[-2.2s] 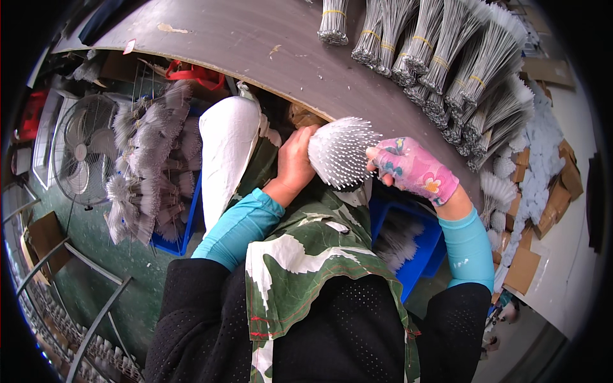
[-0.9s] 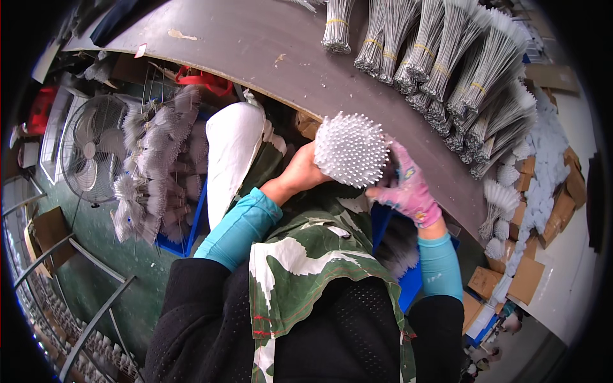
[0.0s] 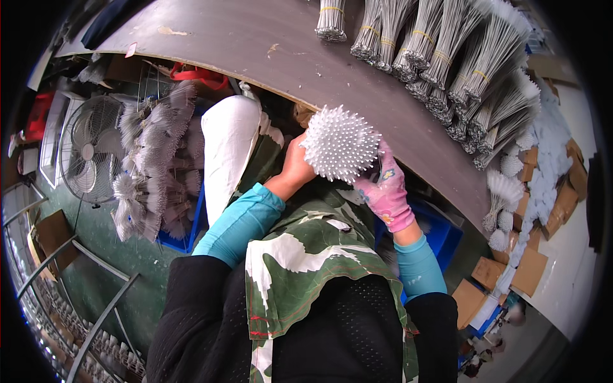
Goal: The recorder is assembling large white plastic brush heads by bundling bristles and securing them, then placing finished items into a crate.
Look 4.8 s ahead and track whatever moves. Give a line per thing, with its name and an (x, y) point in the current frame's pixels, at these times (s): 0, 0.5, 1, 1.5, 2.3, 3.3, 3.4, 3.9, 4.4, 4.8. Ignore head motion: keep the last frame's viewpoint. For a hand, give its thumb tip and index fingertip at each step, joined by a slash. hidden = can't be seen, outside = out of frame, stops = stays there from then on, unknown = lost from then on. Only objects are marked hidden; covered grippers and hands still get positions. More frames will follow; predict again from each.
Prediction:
small dark thread snips: hidden (387, 159) (377, 165) hidden hidden hidden hidden (409, 150) (399, 125) hidden
right hand: (354, 175)/(376, 134) (401, 161)/(382, 171) (380, 161)/(386, 175) (373, 161)/(390, 170) (373, 181)/(384, 199) (374, 186)/(376, 192) (373, 186)/(377, 191) (395, 154)/(387, 156) (394, 129)/(385, 123) (364, 120)/(381, 126)

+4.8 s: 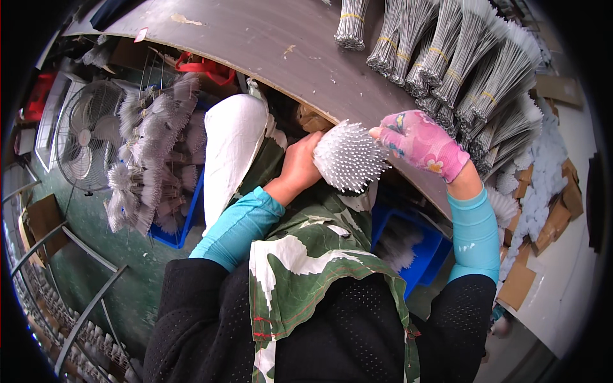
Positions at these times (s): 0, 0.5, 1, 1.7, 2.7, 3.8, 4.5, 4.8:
bundle of white wire brushes: (350, 156) (351, 157) (351, 159) (350, 158) (349, 151) (379, 157) (387, 179) (401, 171)
small dark thread snips: hidden hidden hidden hidden (413, 138) (442, 164) hidden hidden
left hand: (332, 155)/(326, 143) (332, 156)/(325, 142) (333, 156)/(326, 140) (331, 156)/(326, 140) (343, 157)/(342, 132) (360, 201)/(360, 154) (266, 130)/(271, 103) (231, 80)/(240, 69)
right hand: (374, 132)/(389, 139) (367, 132)/(386, 136) (372, 134)/(389, 152) (371, 135)/(389, 150) (401, 146)/(395, 142) (416, 174)/(419, 137) (390, 208)/(406, 173) (405, 200)/(426, 163)

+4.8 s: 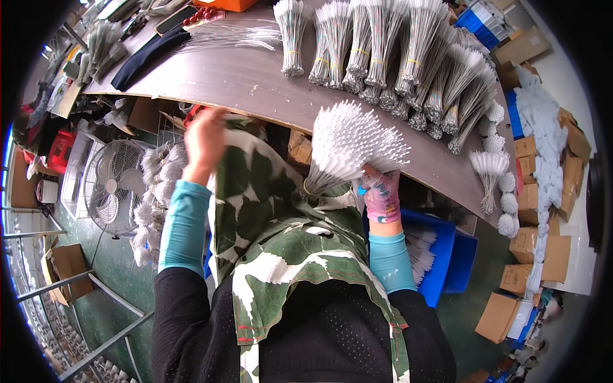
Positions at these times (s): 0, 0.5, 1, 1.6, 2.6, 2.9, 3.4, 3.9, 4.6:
bundle of white wire brushes: (351, 146) (317, 157) (323, 159) (328, 166) (331, 172) (334, 171) (338, 170) stops
small dark thread snips: hidden hidden (360, 170) (385, 161) (341, 180) (346, 183) (336, 188) (329, 186) (328, 186)
left hand: (219, 120)/(224, 111) (301, 202)/(292, 152) (322, 169)/(322, 155) (317, 168)/(320, 159) (316, 176)/(322, 168) (311, 167)/(319, 161) (324, 178)/(324, 167) stops
right hand: (361, 166)/(375, 136) (318, 180)/(334, 152) (327, 175)/(344, 145) (384, 159)/(369, 165) (346, 177)/(340, 188) (353, 182)/(344, 192) (340, 185)/(333, 198) (338, 180)/(328, 193) (334, 182)/(327, 195)

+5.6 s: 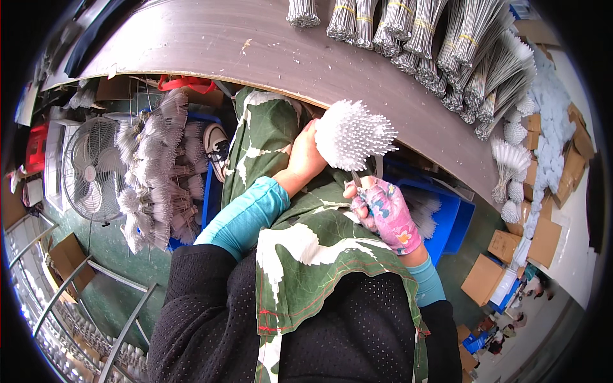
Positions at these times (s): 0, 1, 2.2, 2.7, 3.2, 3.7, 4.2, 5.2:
bundle of white wire brushes: (352, 136) (339, 131) (341, 138) (346, 137) (384, 103) (350, 117) stops
small dark thread snips: (357, 182) hidden hidden hidden hidden (429, 98) (426, 88) (421, 75)
left hand: (333, 143)/(329, 133) (344, 159)/(346, 124) (336, 147)/(340, 125) (336, 147)/(339, 131) (379, 155)/(379, 115) (350, 133)/(363, 116) (354, 131)/(359, 119) (343, 131)/(352, 117)
right hand: (367, 180)/(350, 194) (343, 161)/(368, 124) (359, 166)/(372, 130) (366, 166)/(375, 130) (421, 138)/(438, 97) (407, 96)/(413, 77) (408, 86)/(409, 80) (396, 86)/(399, 75)

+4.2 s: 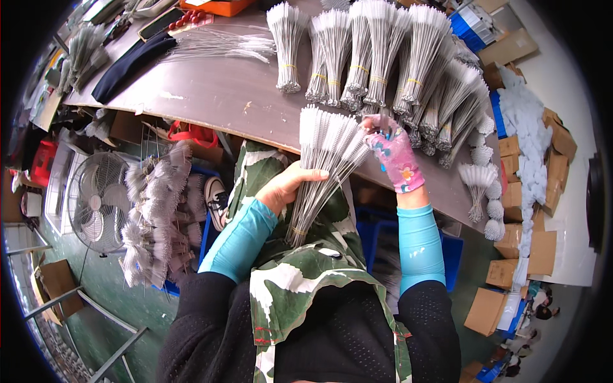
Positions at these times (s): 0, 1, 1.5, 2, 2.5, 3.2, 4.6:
small dark thread snips: (380, 130) (376, 121) (369, 117) (363, 113) (357, 117) hidden (340, 118)
left hand: (327, 174)/(333, 166) (319, 175)/(328, 165) (323, 179)/(330, 167) (306, 175)/(321, 166) (311, 180)/(321, 165) (308, 181)/(313, 165) (304, 173)/(315, 168)
right hand: (366, 132)/(366, 127) (357, 133)/(359, 125) (376, 85)/(366, 88) (355, 121)/(346, 113) (337, 130)/(335, 122) (357, 131)/(360, 137) (324, 132)/(324, 121)

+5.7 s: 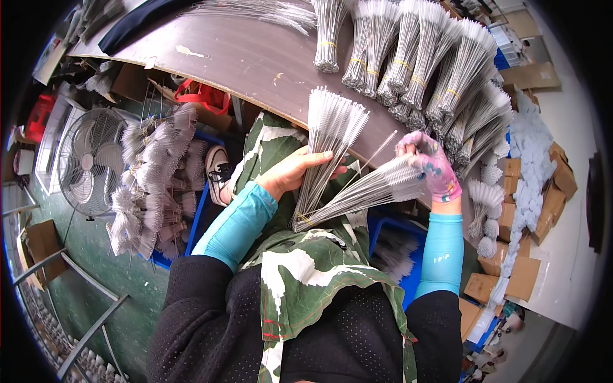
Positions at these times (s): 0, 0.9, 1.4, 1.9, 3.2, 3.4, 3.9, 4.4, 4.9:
bundle of white wire brushes: (343, 168) (339, 158) (345, 159) (344, 160) (341, 161) (347, 159) (350, 161) (348, 161) (364, 180)
small dark thread snips: (420, 148) (394, 116) (374, 97) (381, 113) (377, 114) hidden hidden hidden hidden
left hand: (330, 152)/(340, 153) (325, 154)/(334, 154) (332, 156)/(340, 152) (326, 155)/(336, 158) (323, 153)/(329, 150) (326, 152)/(335, 153) (325, 153)/(332, 152) (325, 153)/(333, 151) (329, 216)/(341, 208)
right hand: (412, 163)/(409, 154) (379, 126)/(371, 113) (353, 98)/(356, 104) (367, 128)/(361, 112) (364, 125)/(358, 115) (365, 103)/(359, 95) (370, 114)/(361, 103) (353, 111)/(344, 99) (338, 271)/(317, 262)

